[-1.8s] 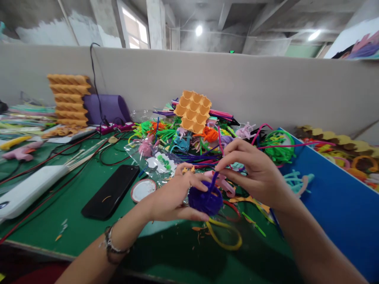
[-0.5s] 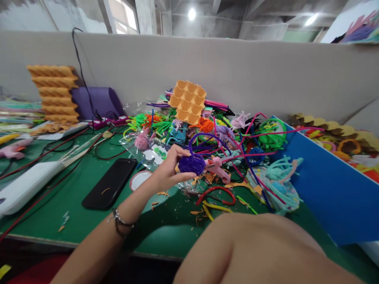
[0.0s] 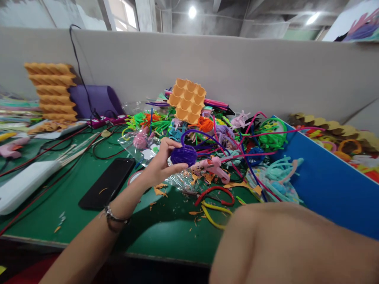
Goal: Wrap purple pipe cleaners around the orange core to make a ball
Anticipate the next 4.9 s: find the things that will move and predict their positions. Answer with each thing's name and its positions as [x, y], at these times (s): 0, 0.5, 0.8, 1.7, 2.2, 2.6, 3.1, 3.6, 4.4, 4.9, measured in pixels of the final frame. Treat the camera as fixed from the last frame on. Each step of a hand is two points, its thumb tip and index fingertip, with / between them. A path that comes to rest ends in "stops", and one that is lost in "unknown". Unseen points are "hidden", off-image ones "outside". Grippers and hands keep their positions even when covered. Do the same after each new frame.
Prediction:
purple pipe cleaner ball: [184, 156] [181, 156] [176, 156] [188, 178] [188, 181] [189, 182] [188, 180] [187, 178] [184, 175] [177, 165]
pink hot glue gun: [214, 166] [214, 166] [214, 166] [231, 162] [229, 167] [228, 166] [227, 165] [228, 163] [236, 159] [213, 165]
left hand: [190, 166]/[179, 149] [183, 165]/[175, 150] [179, 165]/[170, 151] [192, 189]/[188, 173] [194, 192]/[191, 178] [193, 193]/[191, 179] [193, 192]/[189, 178] [192, 189]/[187, 177] [190, 187]/[184, 173] [182, 175]/[177, 164]

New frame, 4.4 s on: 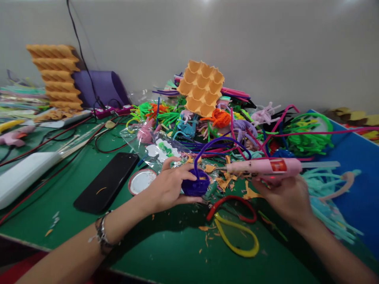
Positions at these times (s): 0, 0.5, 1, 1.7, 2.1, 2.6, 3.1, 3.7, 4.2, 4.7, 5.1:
purple pipe cleaner ball: [195, 183] [186, 169] [192, 178] [183, 184] [189, 188] [189, 185] [191, 185] [192, 192] [194, 188] [197, 190] [204, 182]
pink hot glue gun: [268, 168] [231, 171] [227, 206] stops
left hand: [202, 200]/[195, 180] [192, 182]/[187, 168] [200, 189]/[194, 180] [195, 209]/[185, 190] [201, 206]/[187, 197] [190, 188]/[193, 197] [190, 189]/[193, 200] [199, 204]/[191, 201] [204, 206]/[191, 200] [208, 205]/[196, 196] [217, 199]/[204, 190]
right hand: [253, 174]/[257, 177] [230, 180]/[228, 173] [263, 170]/[278, 138] [214, 185]/[206, 190] [214, 181]/[217, 191] [211, 178]/[218, 188] [210, 178]/[219, 191] [213, 179]/[224, 189] [211, 176]/[220, 184] [219, 178]/[228, 185] [223, 171]/[235, 181]

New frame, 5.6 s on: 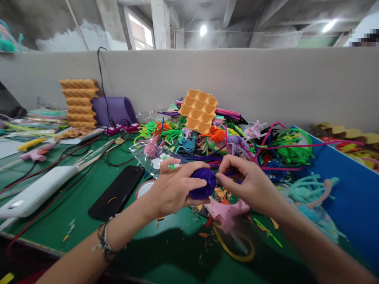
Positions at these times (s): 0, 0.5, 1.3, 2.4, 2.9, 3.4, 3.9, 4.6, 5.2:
left hand: [211, 196]/[203, 185] [213, 197]/[203, 191] [206, 187]/[210, 194] [212, 201]/[207, 168] [213, 191]/[207, 172] [203, 181]/[207, 171] [216, 185]/[211, 168] [219, 185]/[212, 167] [218, 188]/[213, 169]
right hand: [217, 174]/[222, 180] [218, 174]/[223, 181] [219, 177]/[229, 185] [217, 173]/[218, 179] [213, 175]/[217, 180] [215, 175]/[223, 184] [218, 174]/[225, 177] [221, 173]/[228, 176] [220, 173]/[229, 177]

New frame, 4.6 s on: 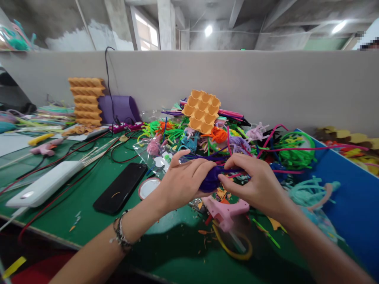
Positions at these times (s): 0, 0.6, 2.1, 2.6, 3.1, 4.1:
purple pipe cleaner ball: [208, 178] [209, 180] [168, 160] [185, 165] [232, 156] [186, 170]
pink hot glue gun: [224, 211] [224, 211] [221, 177] [209, 176] [216, 187] [225, 195]
left hand: [219, 184]/[213, 167] [218, 187]/[214, 169] [170, 159]/[175, 158] [191, 173]/[193, 157] [240, 164]/[237, 147] [193, 180]/[190, 160]
right hand: [221, 172]/[228, 176] [220, 172]/[229, 177] [222, 186]/[218, 185] [210, 182]/[209, 174] [211, 182]/[211, 174] [227, 198]/[224, 187]

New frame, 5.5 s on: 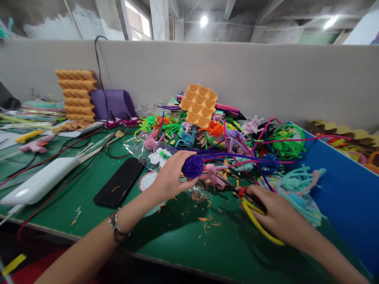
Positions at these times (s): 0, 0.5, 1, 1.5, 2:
purple pipe cleaner ball: [192, 166] [208, 174] [213, 176] [217, 175] [209, 172]
red and yellow handled scissors: [249, 201] [239, 195] [238, 198] [241, 195] [248, 195]
left hand: [196, 174]/[197, 155] [208, 182]/[213, 162] [217, 186]/[217, 166] [219, 185]/[219, 169] [212, 183]/[208, 155]
right hand: [243, 202]/[248, 205] [227, 200]/[229, 190] [221, 194]/[232, 195] [228, 185]/[237, 200] [249, 188]/[255, 195]

